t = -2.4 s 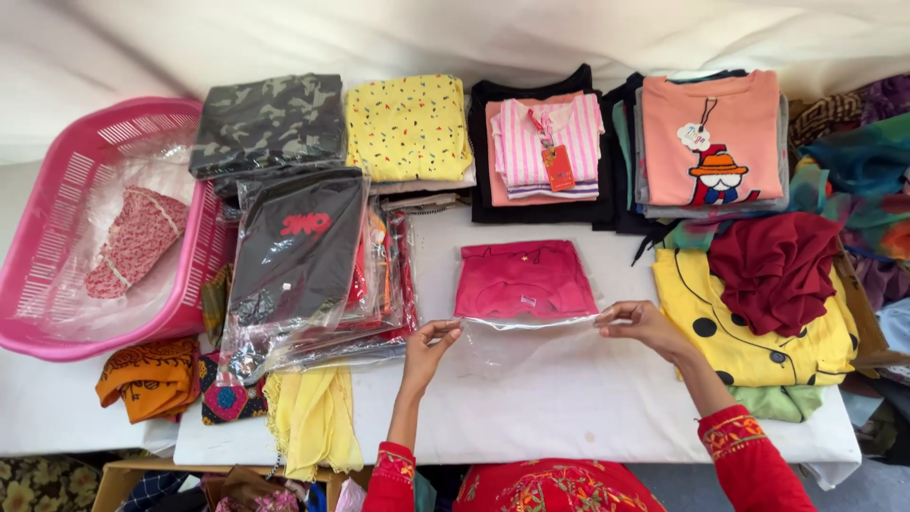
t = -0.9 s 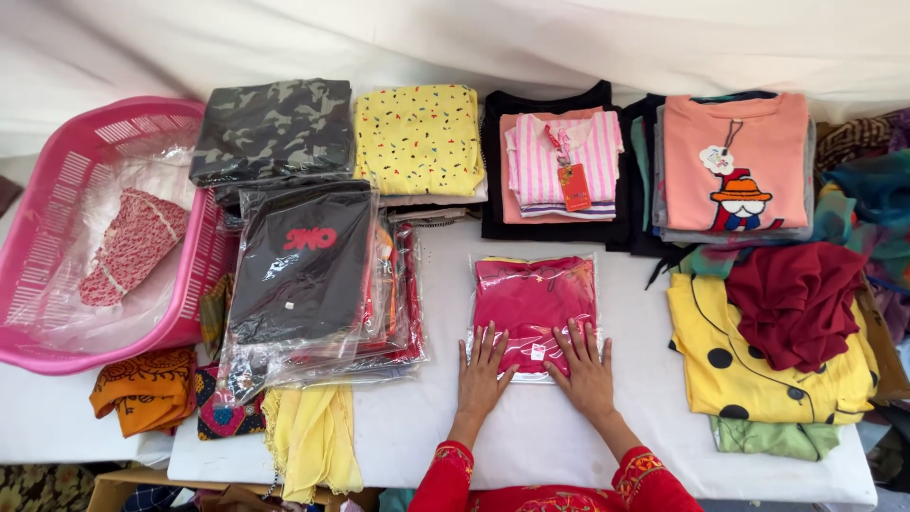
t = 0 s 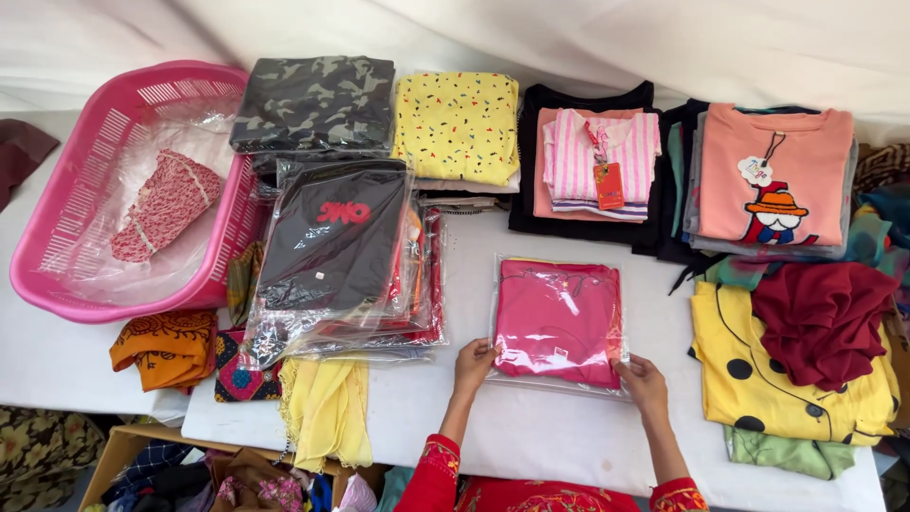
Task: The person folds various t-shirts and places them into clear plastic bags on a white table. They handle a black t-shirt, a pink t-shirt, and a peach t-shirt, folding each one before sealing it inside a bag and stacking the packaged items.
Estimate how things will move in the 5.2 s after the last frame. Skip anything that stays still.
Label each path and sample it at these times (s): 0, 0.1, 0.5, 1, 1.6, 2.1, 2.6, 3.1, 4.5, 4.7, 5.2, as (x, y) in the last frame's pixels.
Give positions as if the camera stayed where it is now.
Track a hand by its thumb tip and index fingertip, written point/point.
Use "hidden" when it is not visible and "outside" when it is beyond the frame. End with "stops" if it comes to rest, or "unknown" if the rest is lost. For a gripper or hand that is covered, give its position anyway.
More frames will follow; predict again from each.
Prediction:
pink folded t-shirt: (559, 323) (557, 323) (556, 270) (339, 229) (343, 242) stops
clear plastic bag: (559, 327) (557, 327) (563, 272) (347, 235) (350, 247) stops
clear plastic bag: hidden hidden hidden hidden hidden hidden hidden hidden (181, 204) (157, 180) (452, 284)
left hand: (498, 346)/(487, 336) (498, 345)/(495, 338) (483, 297)/(488, 285) (278, 274)/(257, 246) (335, 241)/(307, 206) (359, 253)/(328, 212) (363, 255)/(331, 214) (355, 253)/(328, 217) (132, 205)/(133, 219) (99, 166)/(103, 177) (512, 365)/(527, 328)
right hand: (615, 362)/(626, 357) (616, 369)/(620, 365) (622, 335)/(625, 321) (418, 270)/(430, 245) (364, 259)/(386, 200) (363, 271)/(377, 214) (364, 273)/(378, 218) (377, 249)/(384, 217) (524, 364)/(543, 327) (525, 363)/(544, 327) (584, 330)/(559, 318)

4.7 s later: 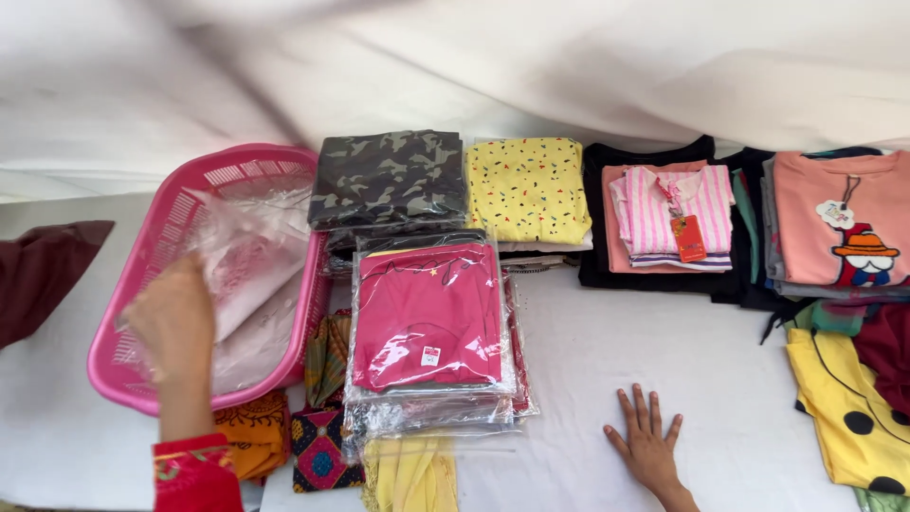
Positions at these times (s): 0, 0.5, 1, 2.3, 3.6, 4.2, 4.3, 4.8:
clear plastic bag: (245, 270) (539, 353) (610, 391) (631, 402) (605, 402) (606, 411) (603, 408) (599, 415)
left hand: (194, 262)/(193, 272) (617, 438)/(630, 397) (682, 481)/(679, 451) (577, 400)/(536, 391) (654, 442)/(650, 416) (637, 370)/(630, 346) (675, 415)/(666, 383) (682, 432)/(674, 402)
right hand: (604, 427)/(621, 387) (675, 391)/(638, 377) (692, 402)/(686, 386) (703, 449)/(710, 411) (695, 436)/(687, 407) (702, 436)/(714, 397) (700, 432)/(711, 399) (696, 429)/(703, 400)

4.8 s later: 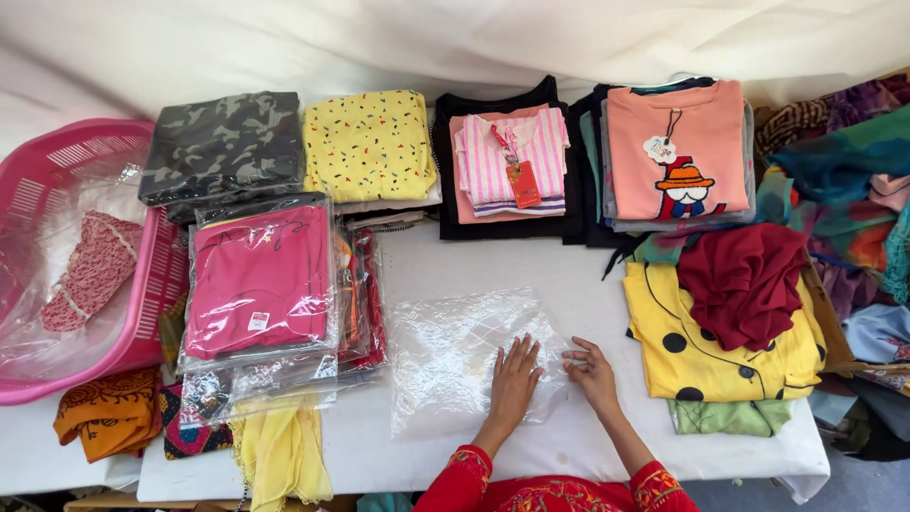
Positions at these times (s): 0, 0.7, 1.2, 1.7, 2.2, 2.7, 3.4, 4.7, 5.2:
clear plastic bag: (472, 361) (510, 342) (532, 309) (492, 340) (479, 325) (486, 322) (492, 335) (489, 324) (489, 339)
left hand: (542, 370)/(536, 342) (478, 276)/(458, 243) (482, 292)/(475, 284) (463, 398)/(470, 388) (490, 373)/(483, 354) (458, 340)/(458, 326) (495, 352)/(468, 309) (504, 362)/(478, 335) (522, 382)/(499, 323)
right hand: (564, 365)/(573, 337) (581, 332)/(571, 318) (600, 299)/(595, 289) (583, 355)/(563, 342) (580, 357)/(553, 340) (583, 359)/(563, 342) (593, 357)/(568, 345) (568, 350)/(569, 330) (576, 400)/(569, 331)

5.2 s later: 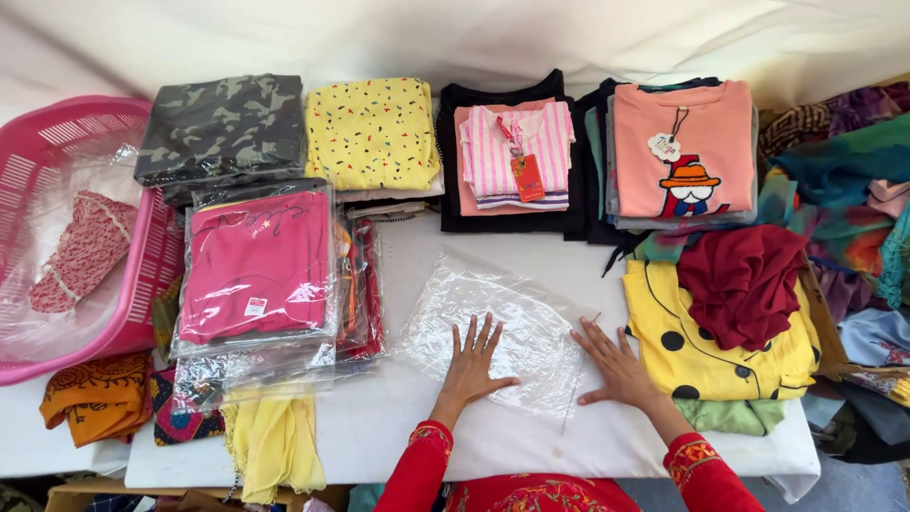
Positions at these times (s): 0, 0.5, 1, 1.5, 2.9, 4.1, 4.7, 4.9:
left hand: (519, 378)/(498, 319) (518, 395)/(512, 336) (469, 302)/(463, 281) (452, 294)/(435, 267) (561, 353)/(546, 315) (557, 349)/(546, 313) stops
right hand: (573, 398)/(568, 329) (544, 335)/(559, 306) (520, 325)/(545, 290) (526, 337)/(550, 303) (619, 181)/(633, 168) (621, 184)/(630, 163) (623, 184)/(629, 159) (665, 167)/(669, 157)

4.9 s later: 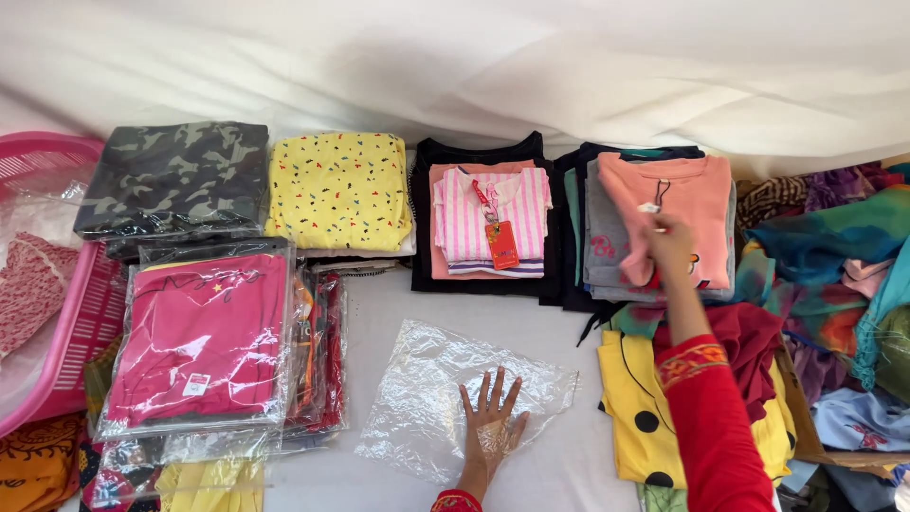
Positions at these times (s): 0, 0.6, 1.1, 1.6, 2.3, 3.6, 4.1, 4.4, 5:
clear plastic bag: (458, 402) (458, 402) (458, 402) (458, 402) (458, 402) (458, 402) (465, 404) (454, 395) (430, 407)
peach cartoon-print t-shirt: (671, 222) (682, 217) (694, 213) (692, 212) (688, 219) (684, 218) (678, 305) (579, 412) (510, 379)
left hand: (528, 415)/(519, 377) (528, 414)/(520, 377) (527, 413)/(520, 376) (527, 414)/(519, 377) (527, 416)/(520, 379) (528, 415)/(520, 380) (518, 432)/(527, 420) (540, 428)/(530, 410) (540, 503)/(533, 466)
right hand: (647, 226)/(651, 216) (654, 226)/(668, 222) (687, 218)/(717, 215) (676, 221)/(747, 211) (659, 231)/(708, 202) (664, 230)/(703, 208) (672, 313)/(706, 285) (587, 404)/(599, 376) (502, 369)/(542, 374)

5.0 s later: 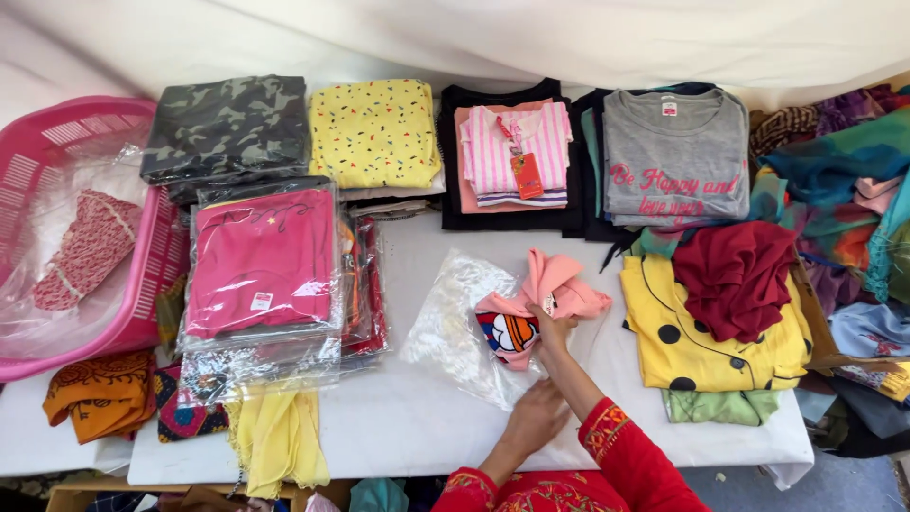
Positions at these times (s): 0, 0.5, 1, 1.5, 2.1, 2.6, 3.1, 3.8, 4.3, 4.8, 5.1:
clear plastic bag: (469, 330) (456, 321) (462, 321) (467, 316) (475, 315) (490, 340) (505, 310) (496, 327) (479, 288) (463, 284) (477, 266)
peach cartoon-print t-shirt: (540, 306) (522, 302) (522, 305) (535, 322) (546, 340) (590, 376) (594, 376) (597, 376) (582, 351) (562, 327) (535, 335)
left hand: (573, 418)/(565, 386) (509, 378)/(513, 346) (517, 378)/(520, 351) (507, 379)/(512, 358) (516, 373)/(504, 348) (522, 376)/(509, 333) (534, 344)/(539, 310) (549, 349)/(556, 340) (546, 333)/(538, 297) (529, 327)/(528, 299) (552, 340)/(555, 310)
right hand: (530, 302)/(567, 310) (526, 339)/(532, 272) (509, 314)/(485, 274) (528, 326)/(523, 315) (532, 364)/(525, 328) (583, 391)/(581, 355) (588, 389)/(584, 354) (583, 376)/(569, 348) (554, 343)/(558, 315) (546, 317)/(553, 292) (525, 337)/(523, 311)

